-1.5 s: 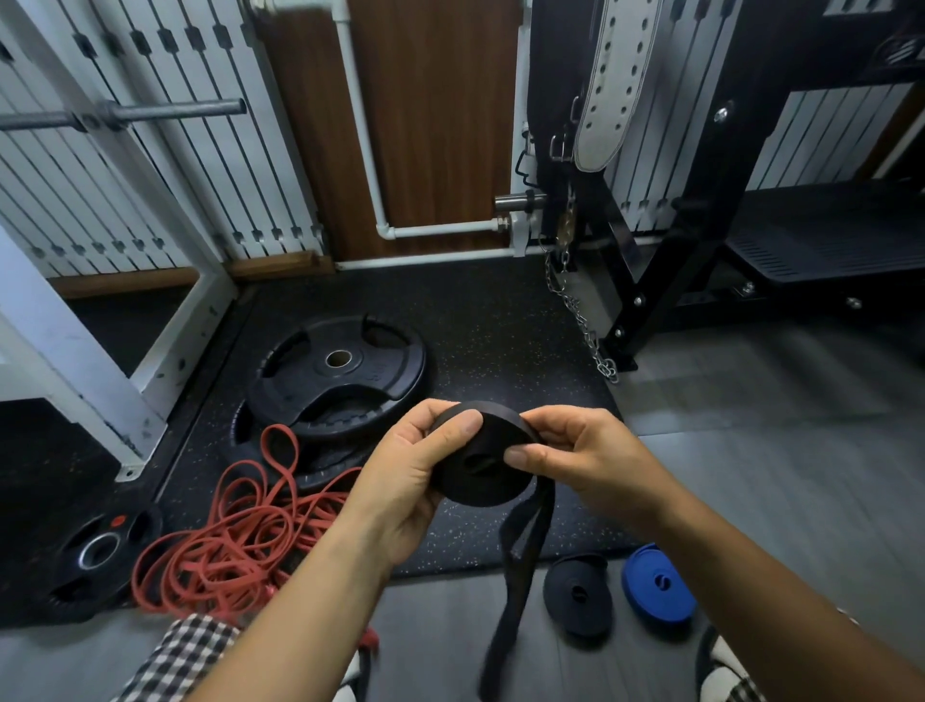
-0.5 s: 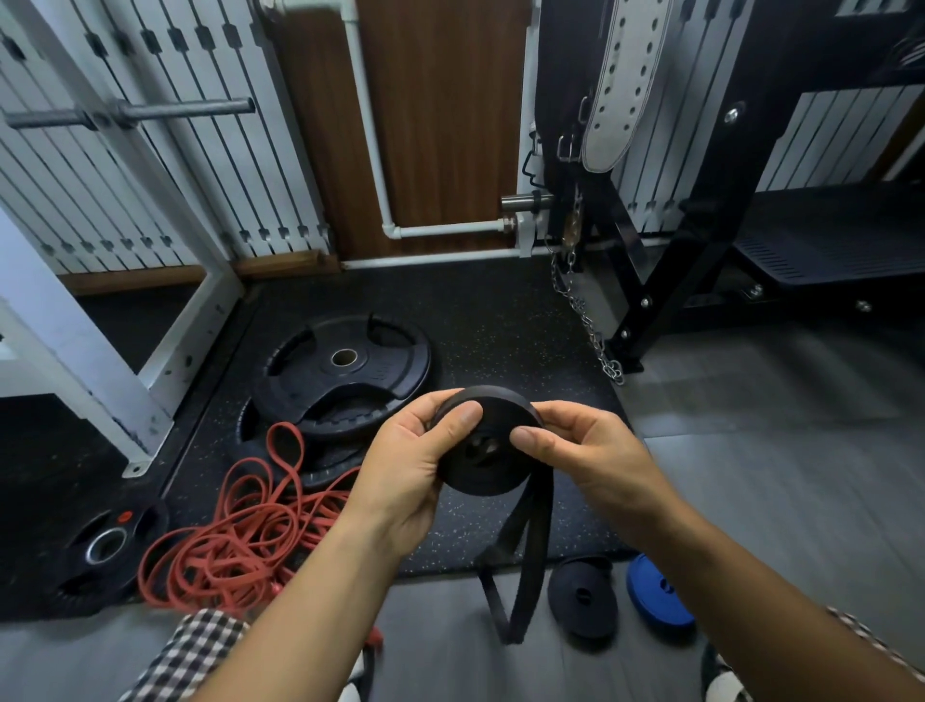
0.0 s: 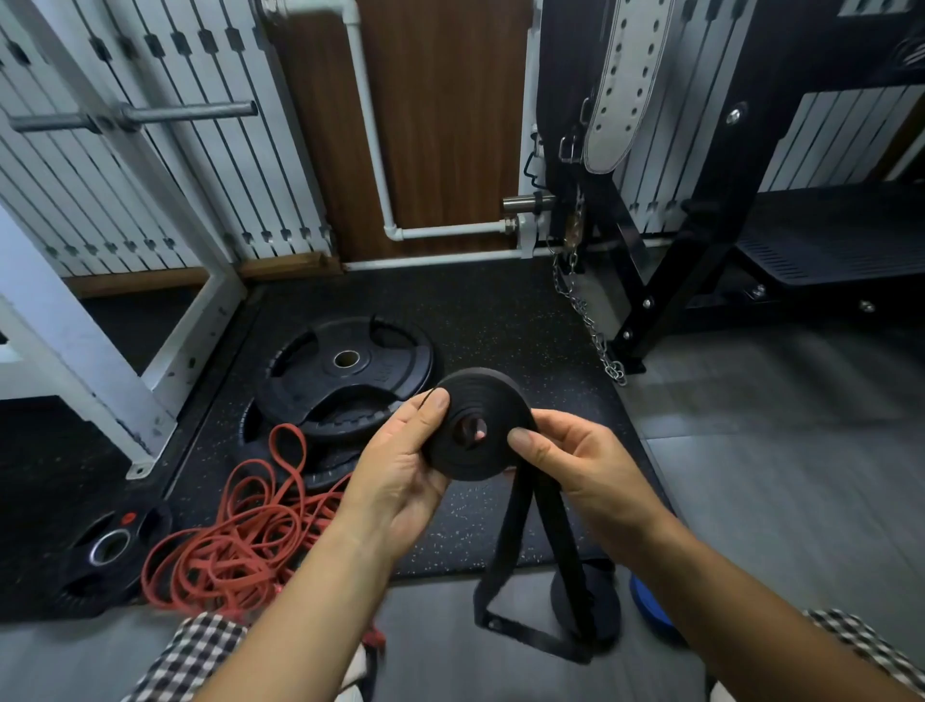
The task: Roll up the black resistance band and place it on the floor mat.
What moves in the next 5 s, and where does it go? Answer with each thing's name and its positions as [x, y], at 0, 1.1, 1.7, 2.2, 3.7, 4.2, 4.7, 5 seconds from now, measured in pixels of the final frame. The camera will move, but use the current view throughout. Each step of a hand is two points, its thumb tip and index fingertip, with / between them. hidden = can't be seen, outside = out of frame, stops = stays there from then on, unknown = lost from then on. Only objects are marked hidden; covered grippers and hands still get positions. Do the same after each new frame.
black resistance band: [476, 426] [485, 466] [478, 463] [472, 451] [496, 490] [483, 461] [492, 490] [484, 462]
left hand: [449, 392]/[469, 384] [490, 415]/[495, 425] [477, 408]/[486, 396] [456, 395]/[462, 385] [502, 426]/[507, 436] [464, 397]/[480, 409] [499, 429]/[502, 432] [485, 423]/[488, 411]
right hand: [509, 434]/[491, 415] [512, 462]/[501, 432] [497, 453]/[485, 432] [509, 440]/[492, 433] [511, 468]/[501, 451] [510, 450]/[495, 438] [511, 467]/[499, 454] [519, 446]/[505, 436]

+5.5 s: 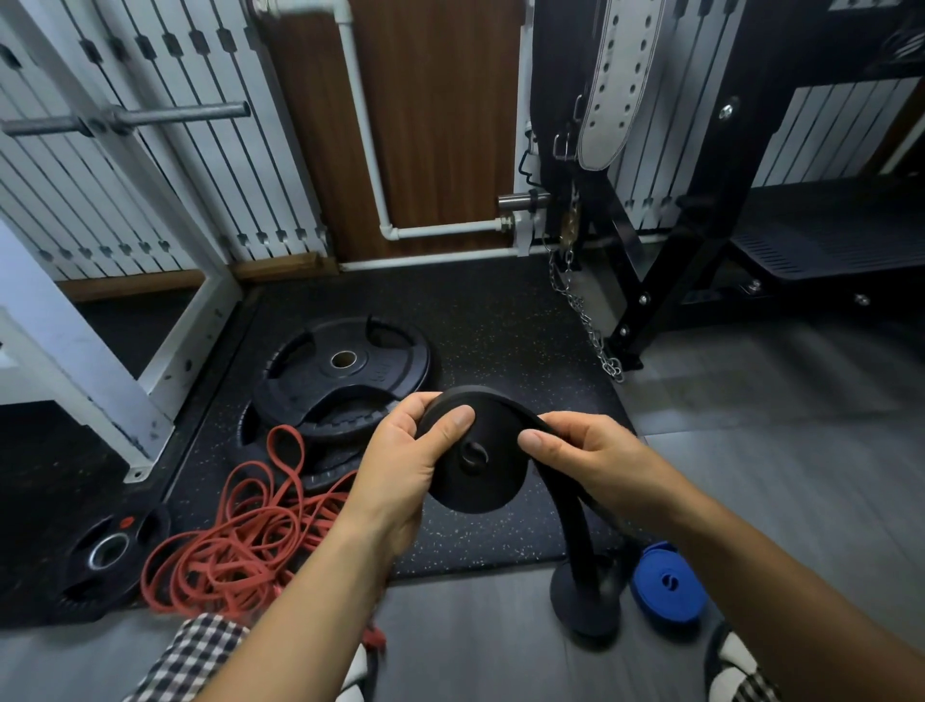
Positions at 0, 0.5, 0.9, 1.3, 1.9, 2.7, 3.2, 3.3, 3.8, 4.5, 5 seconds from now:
black resistance band: [476, 452] [470, 462] [331, 402] [284, 415] [325, 415] [443, 476] [457, 439] [456, 435] [468, 420] [500, 488] [473, 438]
left hand: [474, 409]/[474, 397] [464, 400]/[467, 394] [288, 346]/[293, 346] [233, 364]/[247, 361] [286, 358]/[290, 359] [464, 418]/[458, 410] [423, 380]/[427, 379] [410, 379]/[417, 379] [426, 381]/[436, 381] [509, 430]/[501, 443] [442, 382]/[455, 393]
right hand: [511, 439]/[502, 444] [488, 467]/[486, 435] [561, 487]/[557, 476] [587, 520]/[562, 488] [627, 499]/[611, 494] [478, 441]/[463, 435] [500, 414]/[463, 413] [498, 413]/[463, 414] [499, 428]/[477, 430] [524, 457]/[508, 454] [518, 415]/[492, 421]

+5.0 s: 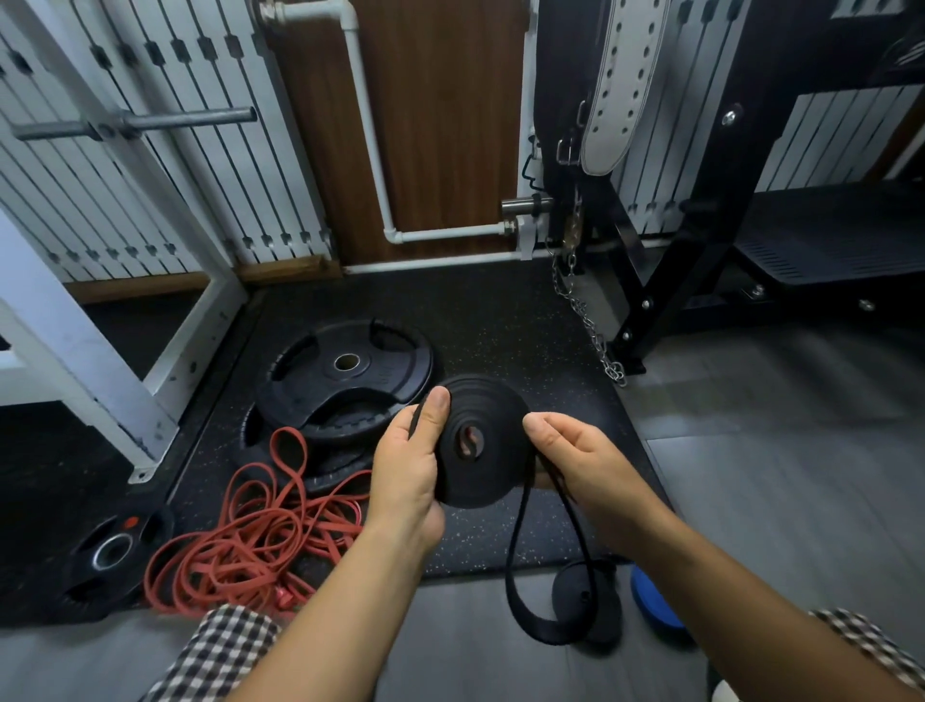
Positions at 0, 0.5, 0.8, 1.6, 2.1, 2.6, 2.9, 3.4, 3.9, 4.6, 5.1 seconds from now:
black resistance band: [476, 441] [482, 432] [489, 505] [483, 458] [484, 506] [489, 498] [489, 487] [478, 533] [508, 627] [513, 608] [510, 605]
left hand: [445, 386]/[458, 397] [450, 393]/[468, 399] [502, 435]/[502, 438] [451, 388]/[458, 409] [493, 417]/[499, 425] [483, 413]/[484, 440] [464, 407]/[475, 432] [444, 466]/[462, 491] [508, 611]/[495, 612] [509, 611]/[483, 604] [509, 609]/[481, 599]
right hand: [520, 420]/[495, 425] [518, 430]/[499, 429] [515, 471]/[506, 471] [523, 428]/[498, 432] [512, 463]/[504, 475] [521, 456]/[509, 444] [538, 431]/[507, 426] [484, 551]/[506, 483] [522, 635]/[522, 590] [524, 603]/[540, 562] [532, 606]/[535, 585]

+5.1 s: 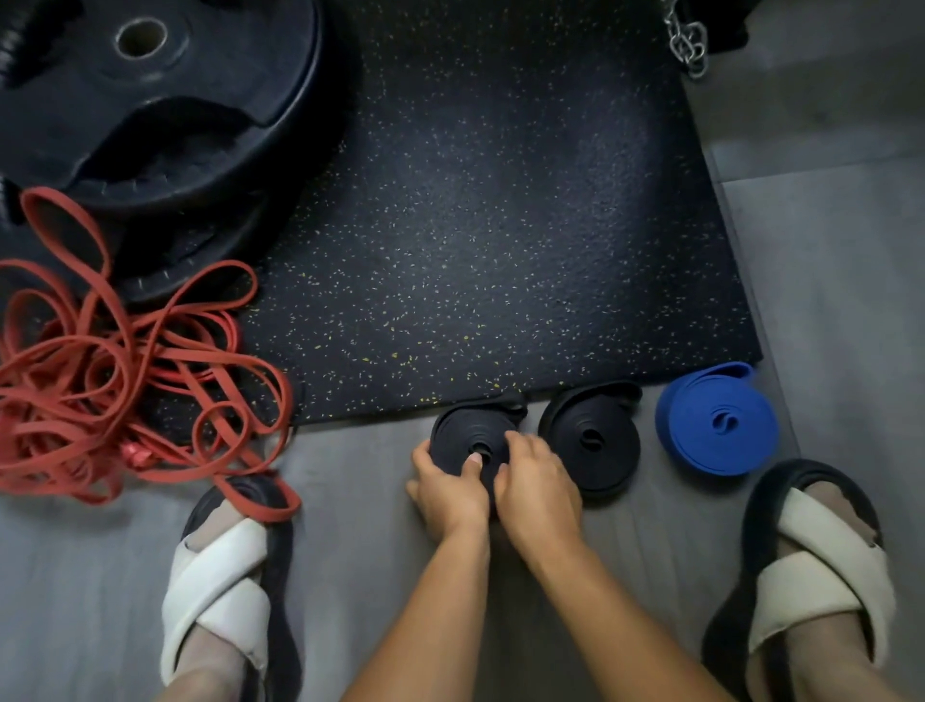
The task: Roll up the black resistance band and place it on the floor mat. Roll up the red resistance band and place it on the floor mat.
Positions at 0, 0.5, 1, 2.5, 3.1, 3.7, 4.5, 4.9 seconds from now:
red resistance band: [116, 384] [116, 384] [116, 384] [116, 384] [182, 372] [207, 397] [98, 84] [202, 243]
left hand: [474, 455]/[435, 441] [471, 454]/[430, 437] [471, 453]/[431, 416] unknown
right hand: [505, 463]/[513, 427] [533, 424]/[527, 427] [530, 463]/[541, 417] outside/[135, 603] [44, 519]/[64, 462] outside unknown

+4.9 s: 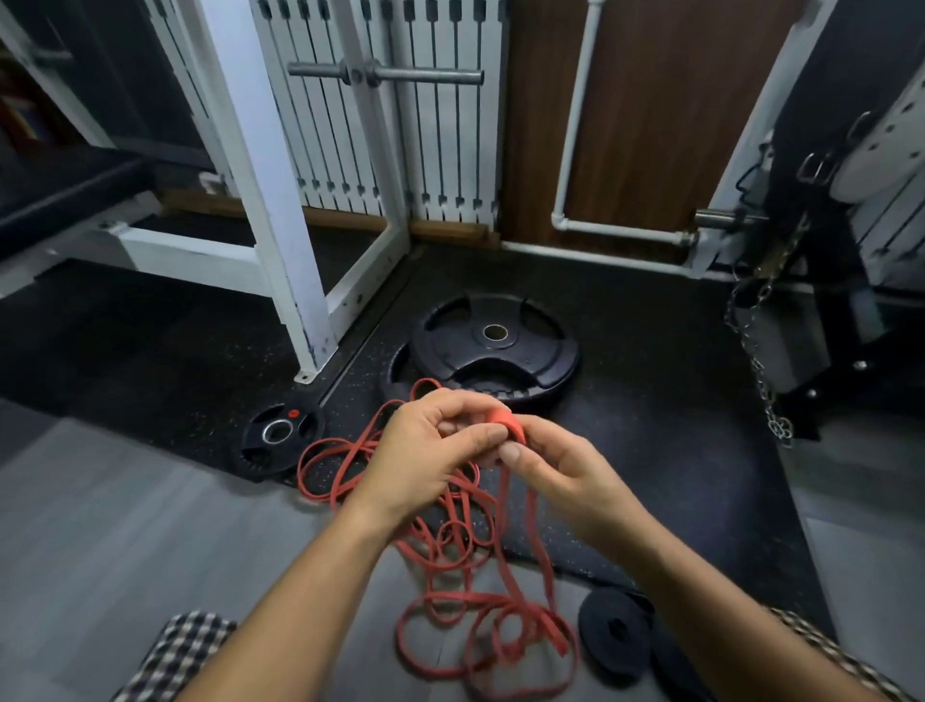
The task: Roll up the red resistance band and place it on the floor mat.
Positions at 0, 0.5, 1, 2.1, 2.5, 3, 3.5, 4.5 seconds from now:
red resistance band: [504, 428] [523, 442] [537, 454] [533, 447] [529, 437] [531, 459] [530, 434] [524, 461]
left hand: [503, 429]/[511, 413] [514, 434]/[513, 427] [530, 452]/[546, 436] [542, 453]/[545, 433] [529, 430]/[538, 424] [535, 470]/[550, 443] [541, 449]/[539, 429] [535, 469]/[543, 446]
right hand: [493, 448]/[476, 420] [517, 459]/[506, 432] [540, 462]/[533, 444] [540, 460]/[533, 452] [544, 445]/[536, 427] [544, 466]/[539, 463] [547, 441]/[538, 427] [543, 467]/[534, 462]

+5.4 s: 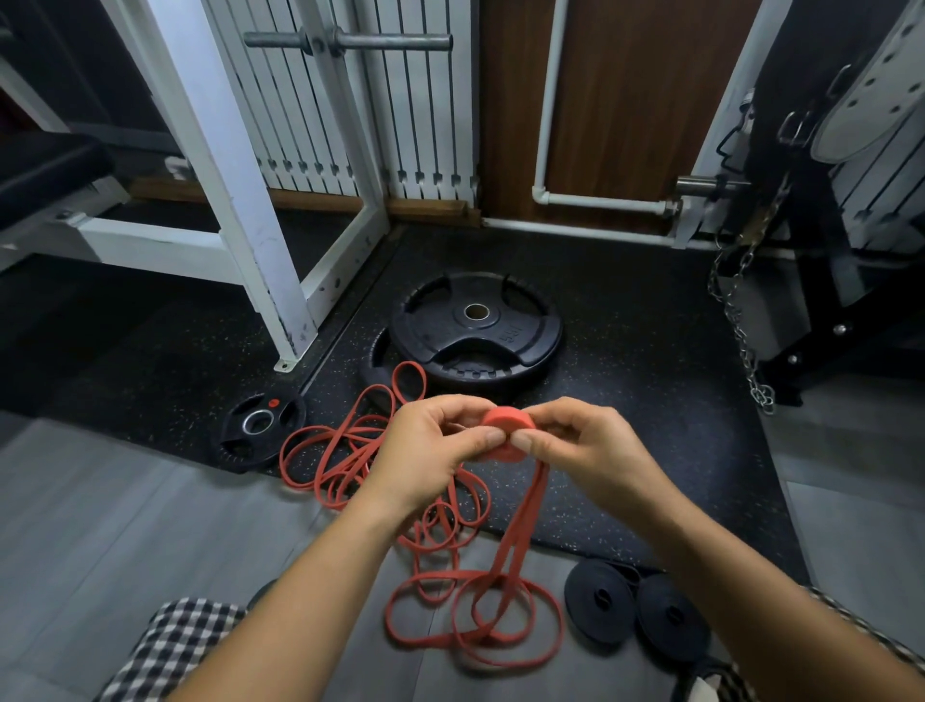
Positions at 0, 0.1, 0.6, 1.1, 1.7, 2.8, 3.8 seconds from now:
red resistance band: [507, 431] [498, 412] [503, 426] [505, 413] [502, 430] [497, 411] [503, 429]
left hand: [502, 435]/[510, 412] [489, 417]/[493, 393] [491, 430]/[497, 402] [490, 418]/[488, 402] [488, 419]/[495, 403] [485, 410]/[486, 394] [487, 421]/[492, 402]
right hand: [509, 438]/[501, 425] [509, 439]/[505, 422] [509, 439]/[504, 434] [510, 429]/[502, 415] [510, 439]/[504, 423] [517, 416]/[509, 403] [516, 431]/[514, 419]

